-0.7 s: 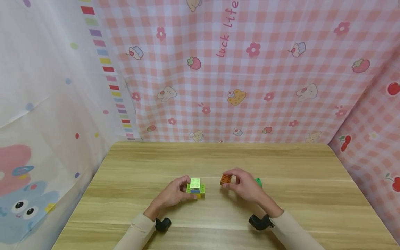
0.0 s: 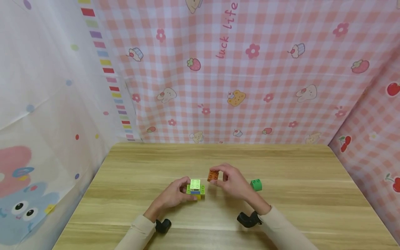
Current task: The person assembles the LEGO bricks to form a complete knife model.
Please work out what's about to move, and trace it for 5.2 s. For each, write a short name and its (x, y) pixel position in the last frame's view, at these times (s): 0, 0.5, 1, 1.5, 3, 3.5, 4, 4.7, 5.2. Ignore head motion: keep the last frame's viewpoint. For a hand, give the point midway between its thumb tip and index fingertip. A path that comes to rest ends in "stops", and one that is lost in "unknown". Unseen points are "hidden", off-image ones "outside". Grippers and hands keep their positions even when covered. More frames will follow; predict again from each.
orange square brick: (213, 176) (201, 177) (196, 179) stops
right hand: (209, 174) (198, 176) (192, 178) (191, 179) (192, 179) (192, 180) (192, 180) (216, 171) (238, 170)

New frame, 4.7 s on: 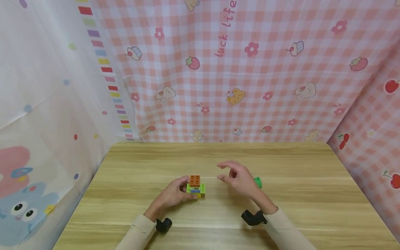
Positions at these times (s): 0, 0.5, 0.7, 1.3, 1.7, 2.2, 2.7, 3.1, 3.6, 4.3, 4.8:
green curved brick: (258, 182) (258, 182) (258, 182) (256, 182) (256, 182) (256, 182) (255, 181) (255, 181) (248, 177) (233, 173) (219, 170)
right hand: (215, 169) (238, 168) (245, 170) (251, 176) (250, 178) (250, 178) (250, 178) (250, 177) (245, 173) (231, 169) (217, 167)

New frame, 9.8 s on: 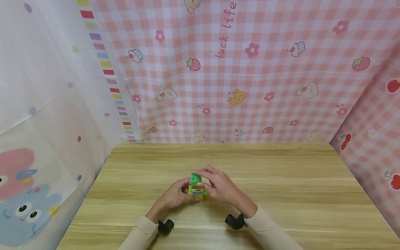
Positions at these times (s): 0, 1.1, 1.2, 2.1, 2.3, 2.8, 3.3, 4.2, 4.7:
yellow, lime and blue brick stack: (198, 192) (197, 193) (197, 192) (209, 188) (212, 187) (216, 187) (220, 188) (223, 189) (223, 188)
orange square brick: (195, 186) (195, 186) (195, 186) (211, 174) (213, 172) (216, 170) (219, 173) (222, 173) (223, 174)
green curved brick: (196, 178) (196, 179) (196, 179) (211, 165) (213, 163) (216, 163) (219, 166) (222, 168) (222, 168)
left hand: (199, 188) (199, 189) (199, 189) (207, 181) (209, 178) (213, 178) (217, 179) (220, 180) (221, 180)
right hand: (194, 176) (196, 178) (197, 178) (211, 164) (213, 162) (215, 166) (219, 168) (221, 170) (221, 171)

